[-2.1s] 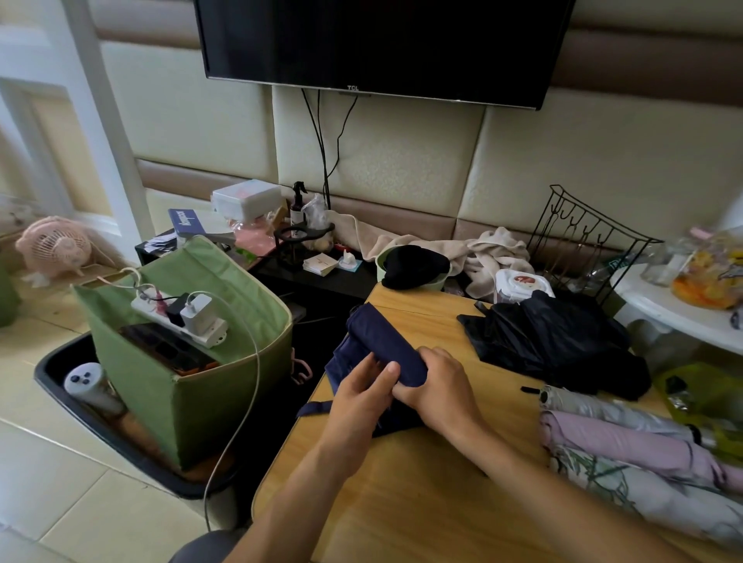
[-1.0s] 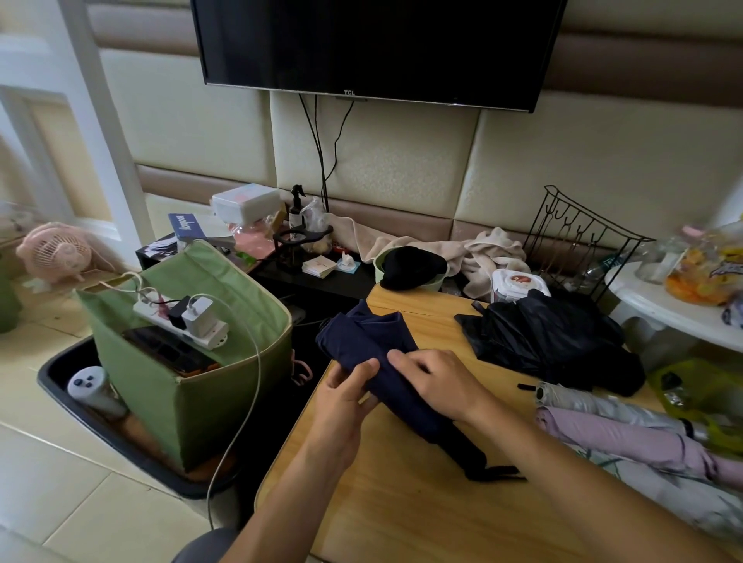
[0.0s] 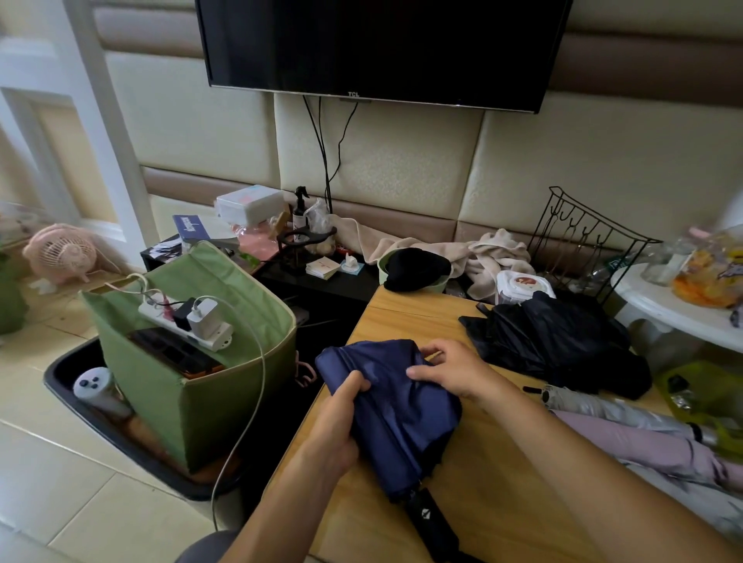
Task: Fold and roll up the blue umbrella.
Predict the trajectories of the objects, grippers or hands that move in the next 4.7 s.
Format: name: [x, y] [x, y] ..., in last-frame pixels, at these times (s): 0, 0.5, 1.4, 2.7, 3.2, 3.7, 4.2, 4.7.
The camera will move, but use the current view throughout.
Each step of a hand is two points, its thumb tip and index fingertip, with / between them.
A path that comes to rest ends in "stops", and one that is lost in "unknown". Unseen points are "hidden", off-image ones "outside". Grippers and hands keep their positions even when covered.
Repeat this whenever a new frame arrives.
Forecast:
navy blue folding umbrella: [397, 420] [404, 417] [413, 419] [405, 421] [410, 417] [405, 426] [402, 417] [399, 422]
left hand: [378, 386]/[385, 382] [384, 385]/[384, 383] [391, 397]/[394, 393] [385, 392]/[392, 386] [385, 390]/[391, 384] [390, 389]/[395, 385] [390, 384]/[389, 385] [391, 380]/[386, 380]
right hand: [403, 367]/[413, 356] [429, 346]/[430, 344] [417, 316]/[437, 334] [437, 321]/[432, 342] [422, 345]/[414, 360] [407, 348]/[391, 370] [408, 337]/[402, 361] [437, 334]/[432, 353]

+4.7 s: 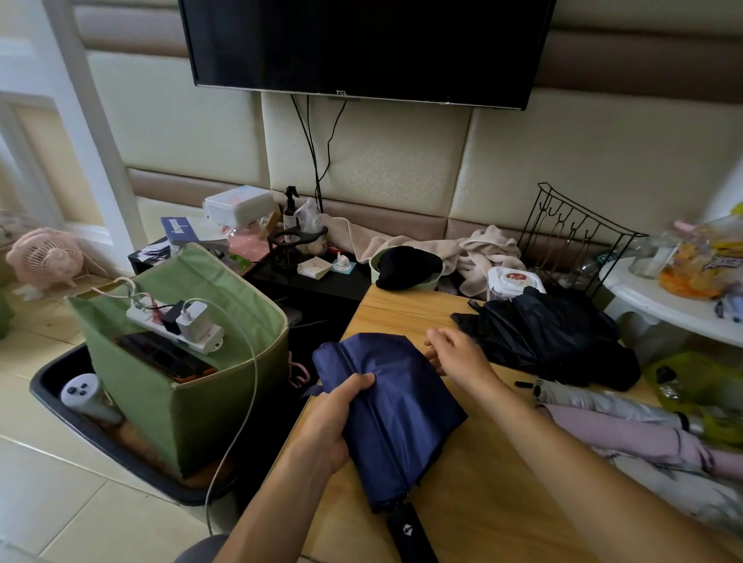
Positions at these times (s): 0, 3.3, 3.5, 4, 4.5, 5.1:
navy blue folding umbrella: [392, 420] [395, 402] [399, 394] [391, 399] [391, 396] [396, 401]
left hand: [383, 379]/[378, 379] [348, 383]/[364, 384] [328, 331]/[376, 350] [381, 344]/[334, 338] [353, 353]/[358, 340] [365, 361]/[360, 350]
right hand: [429, 332]/[425, 351] [403, 387]/[409, 397] [410, 384]/[416, 383] [397, 399]/[411, 377] [403, 398]/[422, 381] [413, 405]/[420, 387]

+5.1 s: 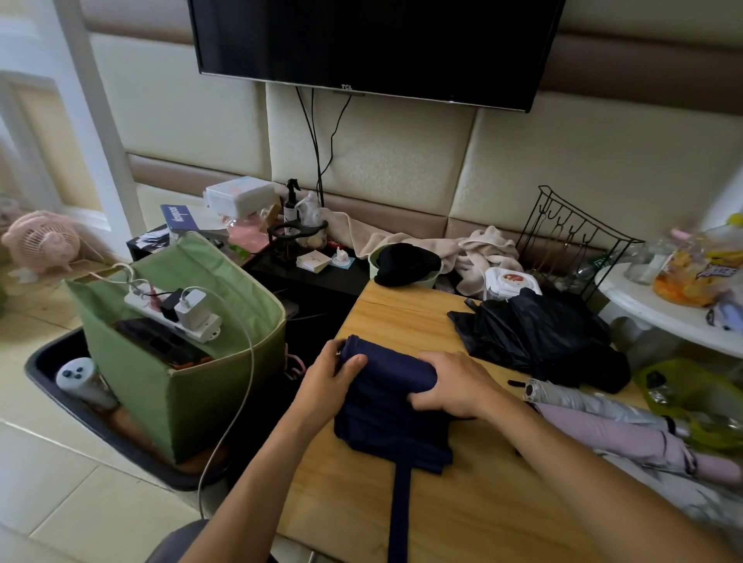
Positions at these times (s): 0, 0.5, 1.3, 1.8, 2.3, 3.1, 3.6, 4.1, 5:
navy blue folding umbrella: [390, 395] [402, 410] [397, 391] [409, 392] [403, 392] [397, 390] [391, 394] [402, 398] [376, 343]
left hand: [362, 354]/[357, 343] [405, 396]/[393, 376] [366, 409]/[372, 394] [388, 396]/[383, 362] [392, 422]/[389, 385] [376, 412]/[375, 389] [365, 419]/[363, 406] [383, 404]/[380, 381] [369, 394]/[356, 392]
right hand: [407, 399]/[415, 382] [415, 416]/[417, 389] [423, 390]/[421, 357] [427, 419]/[429, 395] [422, 400]/[417, 378] [422, 405]/[417, 391] [405, 420]/[404, 379] [421, 431]/[420, 408] [403, 364]/[407, 376]

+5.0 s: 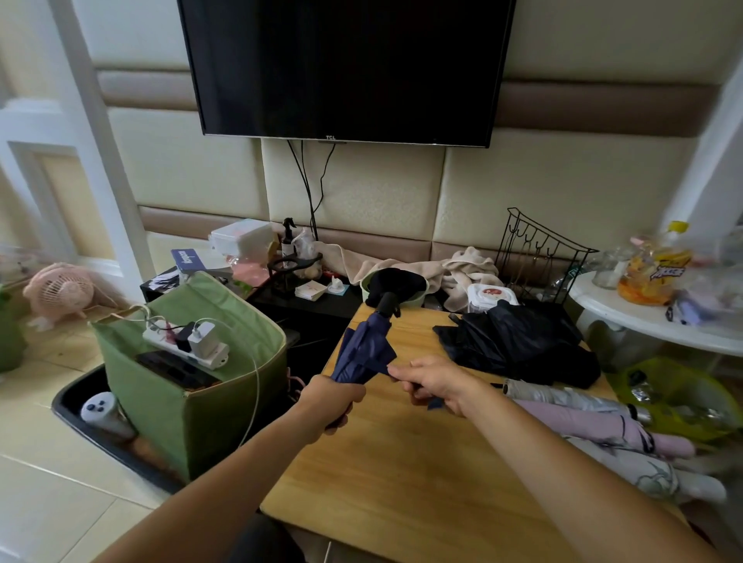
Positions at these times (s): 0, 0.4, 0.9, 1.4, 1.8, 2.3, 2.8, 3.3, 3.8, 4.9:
navy blue folding umbrella: [363, 354] [373, 357] [372, 364] [381, 353] [375, 361] [370, 361] [373, 380] [362, 377] [374, 372] [387, 395]
left hand: [360, 399]/[349, 398] [378, 401]/[370, 402] [370, 410]/[360, 418] [385, 400]/[352, 381] [381, 394]/[373, 399] [373, 391]/[374, 402] [387, 398]/[374, 390] [377, 396]/[369, 387] [380, 376]/[384, 388] [405, 401]/[391, 419]
right hand: [387, 371]/[392, 382] [392, 374]/[390, 382] [379, 381]/[372, 384] [383, 364]/[387, 374] [383, 365]/[390, 372] [376, 369]/[372, 382] [376, 378]/[390, 382] [371, 379]/[375, 383] [373, 377]/[381, 388] [392, 350]/[411, 344]

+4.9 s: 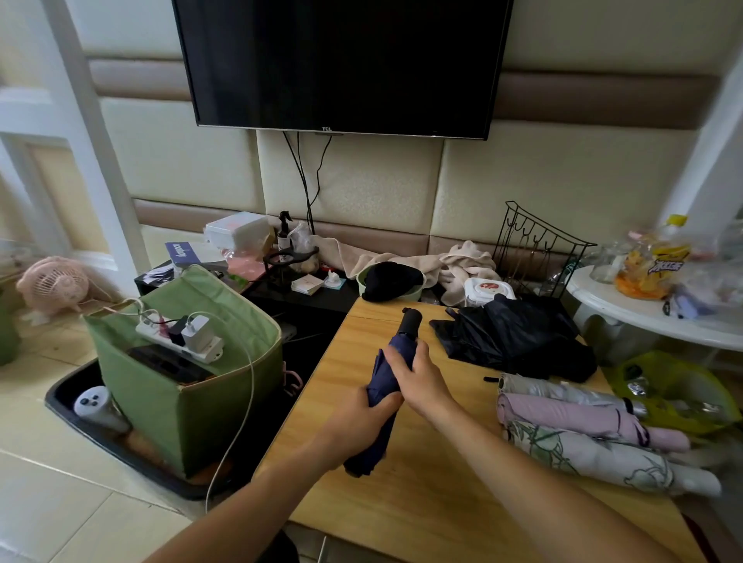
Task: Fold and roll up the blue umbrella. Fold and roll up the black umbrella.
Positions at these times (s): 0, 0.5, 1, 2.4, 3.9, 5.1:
navy blue folding umbrella: [382, 389] [388, 376] [386, 414] [438, 393] [586, 421] [592, 423]
black folding umbrella: [515, 338] [515, 338] [515, 338] [515, 338] [523, 336] [405, 364]
left hand: [400, 395]/[386, 413] [385, 402]/[372, 384] [362, 414]/[366, 394] [411, 408]/[411, 385] [512, 376]/[520, 386] [387, 389]/[391, 362]
right hand: [387, 344]/[407, 338] [421, 337]/[423, 326] [370, 377]/[394, 405] [453, 402]/[447, 380] [529, 359]/[535, 368] [423, 344]/[410, 353]

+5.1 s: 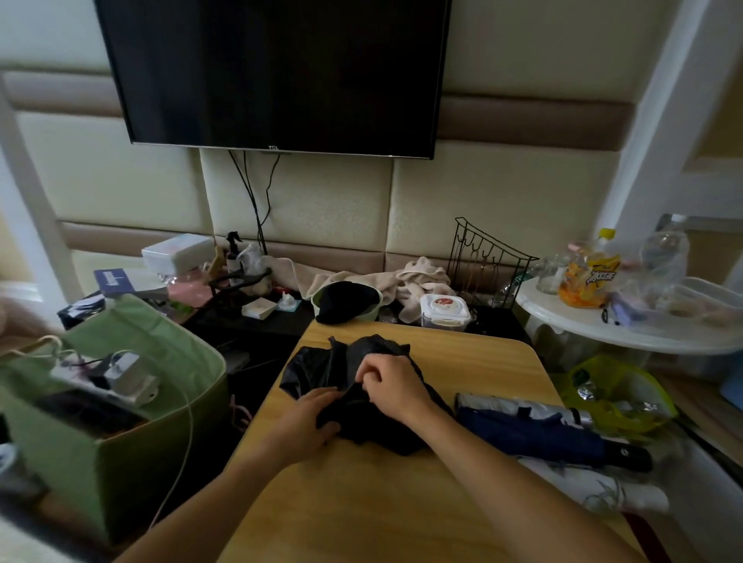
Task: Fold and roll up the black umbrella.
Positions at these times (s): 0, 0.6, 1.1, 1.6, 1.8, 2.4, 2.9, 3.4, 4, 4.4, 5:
black folding umbrella: [358, 392] [344, 432] [345, 433] [343, 439] [342, 439] [341, 441] [341, 442] [341, 442] [343, 443] [341, 441] [331, 435]
left hand: [339, 421]/[343, 390] [302, 450]/[317, 410] [331, 472]/[320, 443] [312, 448]/[315, 455] [308, 450]/[313, 464] [296, 456]/[304, 484] [297, 456]/[305, 472] [299, 451]/[307, 467] [301, 462]/[301, 459] [304, 453]/[306, 449] [293, 473]/[289, 486]
right hand: [374, 370]/[361, 381] [352, 453]/[358, 415] [364, 464]/[366, 453] [383, 488]/[382, 482] [369, 488]/[373, 470] [366, 483]/[371, 479] [391, 476]/[382, 457] [381, 475]/[394, 451] [390, 476]/[390, 473] [335, 462]/[334, 435] [330, 440]/[323, 443]

